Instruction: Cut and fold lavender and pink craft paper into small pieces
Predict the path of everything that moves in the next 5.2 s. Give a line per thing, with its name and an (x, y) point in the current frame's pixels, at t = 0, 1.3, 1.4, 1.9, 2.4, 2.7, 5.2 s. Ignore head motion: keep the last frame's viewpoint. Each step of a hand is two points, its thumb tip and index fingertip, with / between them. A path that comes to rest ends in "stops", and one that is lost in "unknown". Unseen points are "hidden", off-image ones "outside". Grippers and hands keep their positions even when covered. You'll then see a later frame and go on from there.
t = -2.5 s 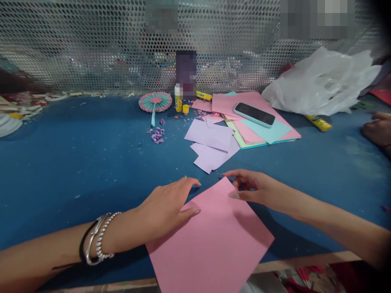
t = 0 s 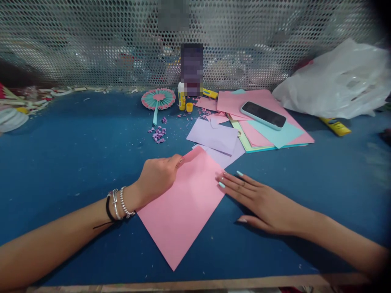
pink paper sheet: (182, 205) (184, 205) (184, 205) (186, 194) (188, 225) (197, 227) hidden
right hand: (239, 223)/(219, 189) (238, 253)/(212, 212) (242, 244)/(218, 207) (251, 197)/(238, 182) (179, 180)/(194, 190) (188, 173)/(186, 192) (264, 143)/(249, 135)

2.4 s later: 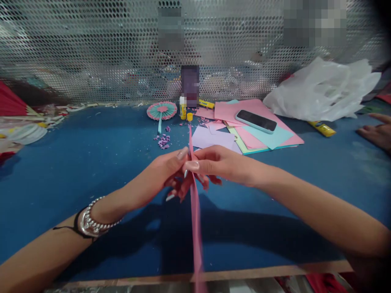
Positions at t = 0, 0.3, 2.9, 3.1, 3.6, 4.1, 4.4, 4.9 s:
pink paper sheet: (195, 203) (202, 203) hidden hidden hidden (166, 102) stops
small white-handled scissors: hidden hidden (243, 139) (239, 142) (210, 155) (203, 156) (200, 155) (209, 157)
right hand: (187, 168)/(198, 179) (194, 163)/(192, 179) (258, 144)/(245, 139) (242, 147)/(227, 139) (220, 157)/(202, 152) (212, 169)/(200, 157) (213, 155)/(196, 157) (213, 161)/(202, 166)

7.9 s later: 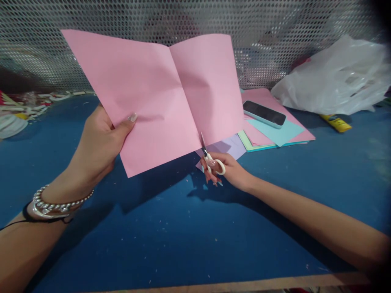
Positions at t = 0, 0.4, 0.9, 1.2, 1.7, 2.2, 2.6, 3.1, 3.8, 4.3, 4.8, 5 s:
pink paper sheet: (168, 102) (164, 102) (164, 103) (164, 103) (169, 107) (169, 106) (168, 107) (170, 106) (176, 112) (176, 112) (182, 118) (183, 121)
left hand: (142, 119)/(138, 101) (141, 118)/(138, 102) (141, 118)/(138, 102) (141, 119)/(137, 102) (144, 121)/(141, 106) (143, 122)/(140, 107) (143, 122)/(139, 107) (144, 121)/(140, 105) (148, 123)/(145, 108) (148, 123)/(144, 109) (150, 127)/(148, 118) (150, 128)/(149, 121)

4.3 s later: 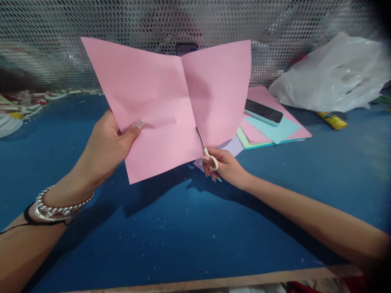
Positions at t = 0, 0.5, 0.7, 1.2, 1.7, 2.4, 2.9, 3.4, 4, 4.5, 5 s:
pink paper sheet: (175, 111) (181, 117) (182, 120) (184, 124) (184, 125) (187, 127) (187, 128) (187, 130) (189, 132) (190, 132) (189, 137)
small white-handled scissors: (206, 153) (208, 152) (208, 153) (209, 150) (209, 149) (212, 148) (212, 146) (213, 144) (214, 143) (219, 139) (221, 140)
left hand: (146, 123)/(142, 108) (149, 127)/(146, 117) (149, 127)/(147, 120) (152, 129)/(150, 121) (153, 131)/(150, 122) (156, 133)/(154, 129) (157, 133)/(155, 128) (158, 135)/(157, 127) (160, 138)/(160, 128) (158, 139)/(160, 128) (155, 142)/(158, 128)
right hand: (200, 158)/(208, 168) (201, 156)/(208, 167) (200, 156)/(209, 166) (202, 154)/(209, 164) (202, 155)/(212, 164) (205, 151)/(215, 161) (206, 150)/(214, 161) (207, 149)/(216, 159) (208, 147)/(215, 158) (212, 144)/(219, 156) (213, 144)/(221, 156)

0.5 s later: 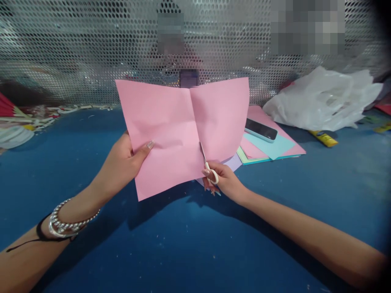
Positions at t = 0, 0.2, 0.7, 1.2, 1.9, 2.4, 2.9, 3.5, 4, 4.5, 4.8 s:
pink paper sheet: (183, 134) (184, 137) (186, 140) (186, 141) (189, 144) (188, 144) (189, 147) (191, 148) (192, 149) (191, 154) (188, 157)
small white-handled scissors: (208, 167) (208, 167) (209, 165) (209, 164) (212, 163) (212, 161) (213, 160) (214, 158) (218, 155) (220, 156) (222, 152)
left hand: (154, 143)/(152, 134) (154, 143)/(153, 136) (157, 146)/(155, 137) (158, 147)/(155, 138) (160, 148)/(158, 144) (161, 149)/(159, 143) (163, 151)/(161, 143) (164, 153)/(164, 143) (163, 155)/(164, 144) (161, 158)/(163, 144) (161, 160)/(164, 145)
right hand: (201, 171)/(208, 181) (201, 171)/(208, 181) (203, 169)/(209, 178) (202, 169)/(211, 178) (205, 166)/(215, 175) (206, 165)/(214, 175) (207, 164)/(216, 174) (208, 162)/(215, 172) (211, 160)/(219, 171) (213, 160)/(220, 171) (214, 157)/(221, 169)

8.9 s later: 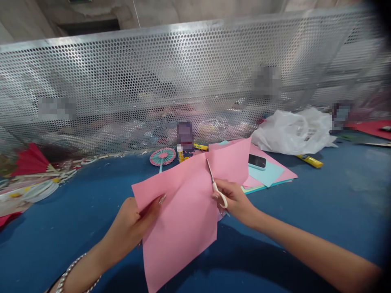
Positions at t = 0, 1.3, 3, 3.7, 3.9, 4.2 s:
pink paper sheet: (183, 212) (185, 220) (174, 216) (204, 236) (204, 239) (212, 232)
pink paper half sheet: hidden (235, 164) (227, 159) (223, 171) stops
small white-handled scissors: (216, 187) (219, 184) (240, 172) (220, 173) stops
left hand: (163, 203)/(168, 193) (165, 207)/(171, 196) (165, 190)/(167, 185) (185, 211)/(188, 203) (181, 218)/(172, 192) (200, 287)/(215, 255)
right hand: (208, 195)/(220, 201) (212, 191)/(224, 198) (236, 177)/(232, 173) (232, 226)/(221, 236) (238, 238)/(232, 243) (230, 221)/(225, 208)

